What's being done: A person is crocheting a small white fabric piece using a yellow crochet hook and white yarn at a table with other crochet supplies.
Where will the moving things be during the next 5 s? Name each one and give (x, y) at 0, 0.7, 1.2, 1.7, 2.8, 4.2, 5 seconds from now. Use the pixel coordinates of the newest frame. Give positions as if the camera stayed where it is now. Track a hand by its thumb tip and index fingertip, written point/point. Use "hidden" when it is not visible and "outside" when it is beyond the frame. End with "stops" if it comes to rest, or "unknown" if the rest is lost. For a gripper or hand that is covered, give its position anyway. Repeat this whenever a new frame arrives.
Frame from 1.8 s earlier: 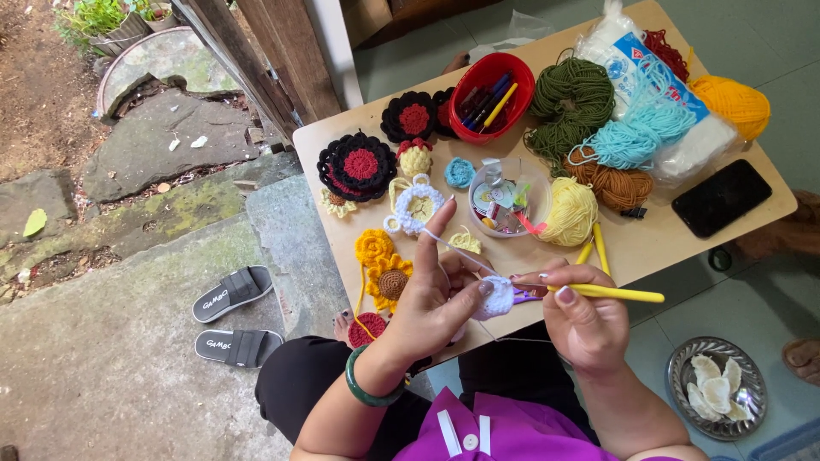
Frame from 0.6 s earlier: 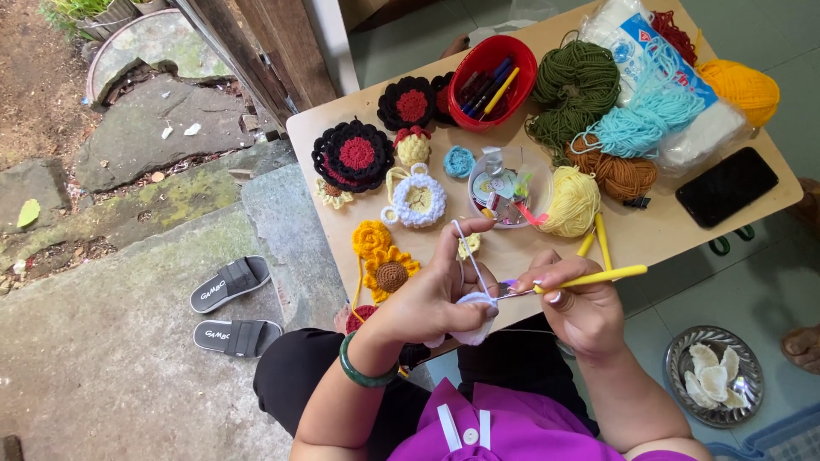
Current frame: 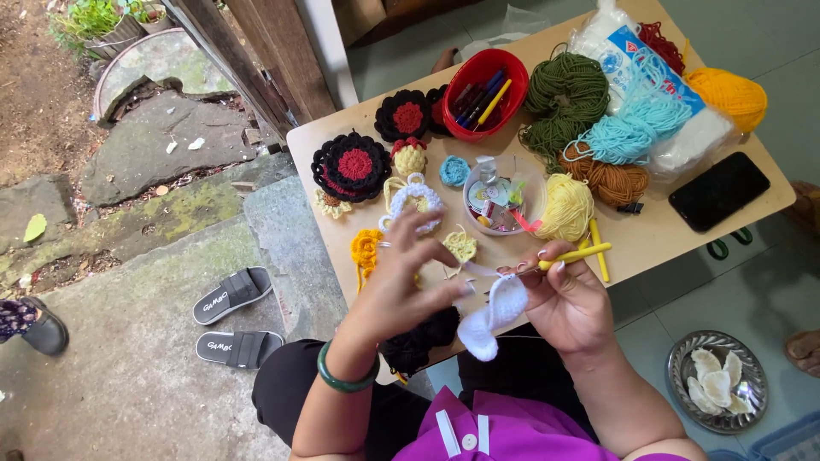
yellow crochet hook: (566, 257) (551, 254) (562, 255) (564, 276) (579, 299) (593, 255) (568, 275)
white crocheted fabric piece: (495, 314) (487, 306) (490, 289) (486, 286) (464, 308) (512, 296) (485, 305)
left hand: (471, 291)/(453, 270) (478, 278)/(473, 267) (476, 275)/(504, 255) (495, 279)/(493, 235) (481, 308)/(504, 259) (497, 320)/(512, 247) (496, 274)/(481, 213)
right hand: (557, 265)/(547, 258) (544, 260)/(532, 253) (551, 259)/(539, 252) (540, 277)/(535, 268) (537, 299)/(532, 305) (561, 250)/(555, 246) (536, 269)/(528, 267)

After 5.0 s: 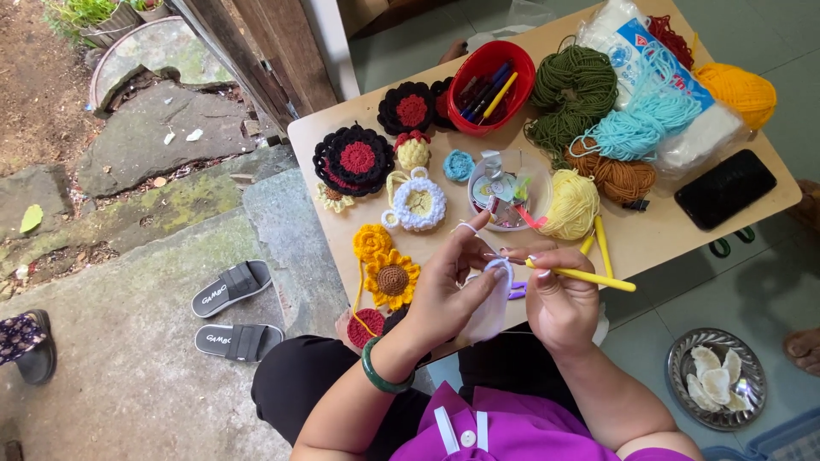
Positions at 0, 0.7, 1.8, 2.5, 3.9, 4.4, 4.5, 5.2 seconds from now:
yellow crochet hook: (574, 274) (575, 278) (579, 313) (580, 310) (587, 295) (601, 302) (593, 291) (600, 309)
white crocheted fabric piece: (489, 303) (479, 321) (479, 324) (470, 333) (481, 331) (471, 333) (473, 330) (480, 322)
left hand: (500, 272)/(486, 210) (500, 276)/(484, 209) (494, 281)/(476, 217) (499, 295)/(478, 217) (501, 303)/(495, 228) (490, 299)/(487, 229) (492, 298)/(487, 228) (490, 293)/(480, 229)
right hand: (542, 268)/(534, 266) (544, 275)/(535, 273) (543, 297)/(532, 296) (549, 309)/(543, 313) (558, 300)/(548, 299) (567, 307)/(550, 303) (564, 294)/(549, 293) (563, 311)/(548, 307)

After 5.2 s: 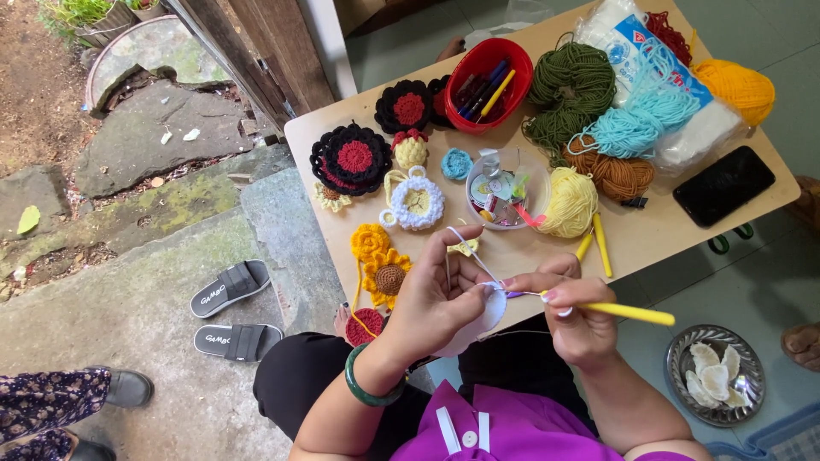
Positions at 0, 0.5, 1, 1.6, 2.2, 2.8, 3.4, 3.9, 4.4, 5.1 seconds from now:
yellow crochet hook: (600, 307) (587, 342) (574, 354) (573, 335) (604, 305) (589, 320) (548, 332) (579, 318) (582, 321) (594, 311)
white crocheted fabric piece: (479, 320) (485, 313) (494, 314) (486, 320) (494, 298) (495, 310) (496, 293) (485, 320) (484, 314) (472, 319)
left hand: (489, 292)/(478, 227) (489, 289)/(479, 230) (500, 290)/(465, 228) (504, 303)/(473, 218) (491, 290)/(472, 213) (512, 296)/(490, 220) (505, 286)/(494, 227) (508, 299)/(494, 223) (504, 298)/(490, 219) (502, 306)/(490, 217)
right hand: (562, 309)/(547, 306) (540, 337)/(532, 320) (535, 332)/(534, 322) (534, 320)/(525, 322) (567, 304)/(550, 302) (554, 312)/(541, 312) (516, 306)/(504, 314) (544, 316)/(532, 314) (543, 314)/(533, 314) (562, 314)/(551, 310)

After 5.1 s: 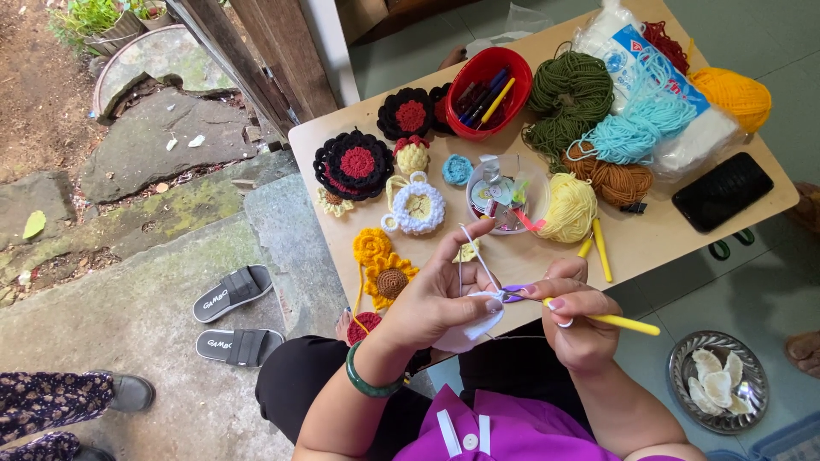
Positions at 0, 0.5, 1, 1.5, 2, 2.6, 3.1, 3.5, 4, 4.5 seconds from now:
yellow crochet hook: (592, 315) (593, 283) (571, 273) (559, 252) (407, 227) (447, 241) (451, 208) (441, 198) (447, 218) (511, 224)
white crocheted fabric piece: (471, 323) (470, 326) (481, 318) (488, 307) (403, 286) (414, 302) (448, 273) (461, 278) (466, 276) (460, 290)
small orange stitch marker: hidden hidden hidden hidden (447, 272) (453, 276) (471, 279) (490, 283) (525, 290) (501, 253)
left hand: (501, 309)/(490, 221) (497, 313)/(506, 235) (503, 305)/(503, 254) (501, 274)/(504, 267) (393, 246)/(400, 243) (421, 264)/(427, 262) (440, 246)/(442, 244) (446, 246)/(449, 244) (456, 244)/(464, 245) (469, 256)/(472, 257)
right hand: (560, 317)/(550, 314) (570, 293)/(559, 291) (540, 284)/(529, 275) (519, 265)/(502, 231) (470, 256)/(471, 248) (450, 283)/(450, 267) (473, 286)/(471, 281) (495, 268)/(497, 266) (508, 290)/(520, 289) (492, 253)/(497, 248)

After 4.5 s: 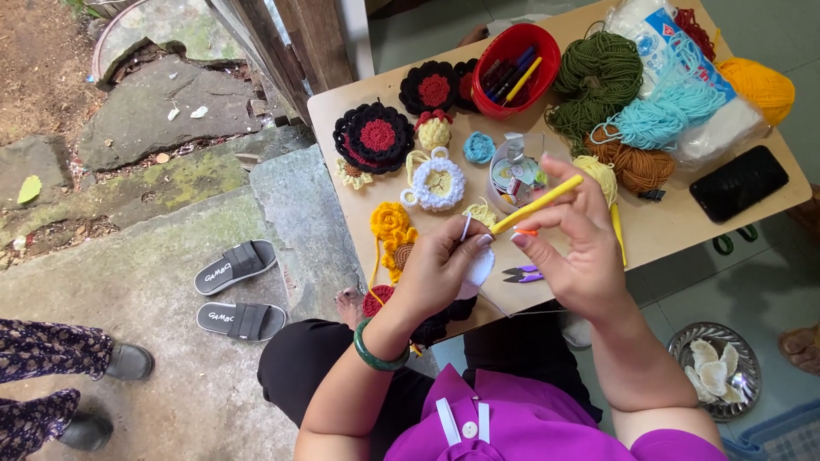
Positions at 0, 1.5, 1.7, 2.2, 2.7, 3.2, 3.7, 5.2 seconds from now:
yellow crochet hook: (532, 206) (543, 201) (541, 214) (559, 241) (554, 214) (543, 219) (547, 215) (574, 254)
white crocheted fabric piece: (477, 270) (479, 267) (482, 267) (482, 277) (485, 263) (486, 268) (493, 267) (499, 267)
small orange stitch marker: (528, 232) (547, 244) (528, 248) (509, 254) (518, 235) (509, 239) hidden (513, 235)
left hand: (487, 236)/(490, 237) (489, 236)/(489, 232) (489, 237)/(489, 235) (496, 252)/(497, 248) (490, 238)/(491, 234) (487, 238)/(490, 237) (490, 242)/(491, 242) (502, 246)/(503, 246)
right hand: (516, 233)/(521, 227) (530, 243)/(542, 243) (515, 254)/(523, 244) (501, 256)/(509, 263) (526, 237)/(519, 235) (512, 244)/(514, 246) (511, 240)/(511, 248) (514, 249)/(514, 251)

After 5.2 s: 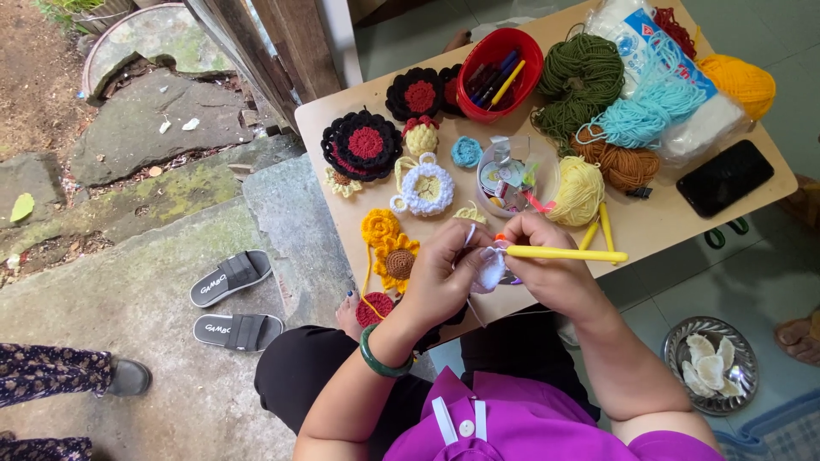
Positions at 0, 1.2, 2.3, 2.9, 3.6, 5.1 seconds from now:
yellow crochet hook: (560, 254) (562, 255) (516, 195) (542, 224) (549, 224) (567, 260)
small orange stitch marker: (501, 237) (502, 223) (506, 245) (493, 242) (493, 239) (515, 247)
left hand: (489, 247)/(491, 247) (491, 246)/(494, 248) (475, 228)/(477, 230) (471, 234)/(475, 235) (477, 235)/(480, 237) (487, 248)/(491, 250)
right hand: (503, 250)/(503, 252) (502, 227)/(505, 233) (510, 257)/(510, 256) (494, 249)/(492, 252) (491, 240)/(493, 257) (498, 258)/(504, 231)

